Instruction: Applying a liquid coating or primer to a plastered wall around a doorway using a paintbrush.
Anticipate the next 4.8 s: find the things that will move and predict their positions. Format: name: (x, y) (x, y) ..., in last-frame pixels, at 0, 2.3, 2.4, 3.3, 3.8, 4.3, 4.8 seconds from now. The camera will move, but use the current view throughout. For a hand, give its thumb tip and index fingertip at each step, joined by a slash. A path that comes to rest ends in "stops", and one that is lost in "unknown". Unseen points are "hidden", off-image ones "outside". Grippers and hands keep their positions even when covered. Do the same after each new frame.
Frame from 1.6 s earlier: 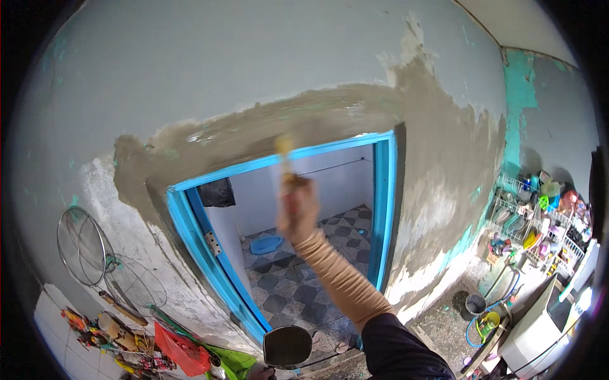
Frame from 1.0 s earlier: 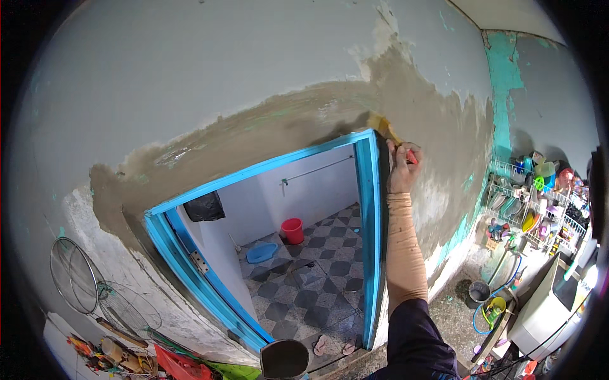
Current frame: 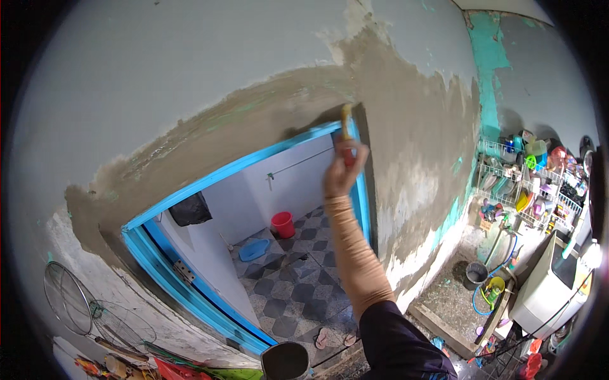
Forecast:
yellow paintbrush with red-tipped handle: (346, 133) (222, 180) (186, 195) (344, 344) (412, 342) (413, 331) (407, 325)
handled scoop of cement slurry: (285, 361) (282, 354) (282, 357) (331, 353) (393, 353) (402, 337) (397, 328)
left hand: outside outside outside (315, 378)/outside (366, 371)/(360, 377) (379, 355)/(375, 359) (384, 344)/(383, 350)
right hand: (340, 149)/(342, 148) (222, 203)/(221, 201) (191, 217)/(197, 204) (341, 347)/(343, 344) (417, 337)/(417, 338) (415, 336)/(415, 334) (408, 331)/(406, 328)

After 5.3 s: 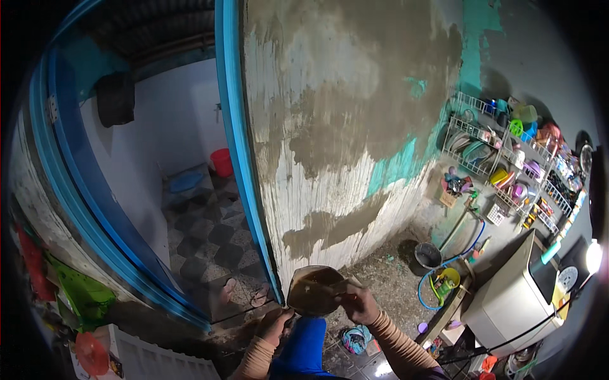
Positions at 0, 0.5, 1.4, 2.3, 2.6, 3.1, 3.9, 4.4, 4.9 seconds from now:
yellow paintbrush with red-tipped handle: (333, 291) (344, 193) (312, 114) (311, 94) (305, 179) (324, 137) (330, 171) (337, 89) (334, 174)
handled scoop of cement slurry: (314, 292) (307, 250) (301, 271) (304, 278) (298, 284) (301, 280) (307, 279) (302, 279) (311, 278)
left hand: (290, 310)/(292, 315) (286, 271)/(289, 278) (287, 293)/(290, 302) (289, 302)/(294, 314) (288, 305)/(292, 318) (286, 305)/(290, 311) (289, 302)/(292, 314) stops
right hand: (340, 301)/(335, 294) (355, 200)/(352, 199) (322, 126)/(315, 122) (312, 121)/(304, 115) (314, 188)/(307, 188) (334, 157)/(322, 149) (337, 182)/(331, 181) (346, 117)/(340, 111) (335, 181)/(332, 181)

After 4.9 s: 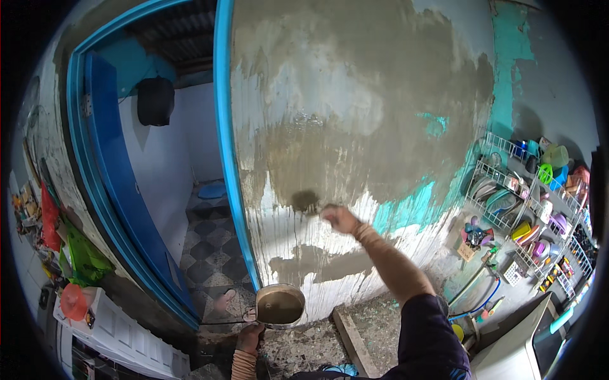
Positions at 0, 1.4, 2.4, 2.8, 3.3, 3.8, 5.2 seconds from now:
yellow paintbrush with red-tipped handle: (319, 209) (328, 167) (331, 131) (325, 133) (360, 130) (319, 155) (337, 246)
right hand: (319, 217)/(316, 217) (332, 177)/(326, 174) (335, 158)/(330, 152) (331, 163)/(325, 156) (380, 138)/(377, 137) (329, 168)/(325, 164) (337, 256)/(336, 250)

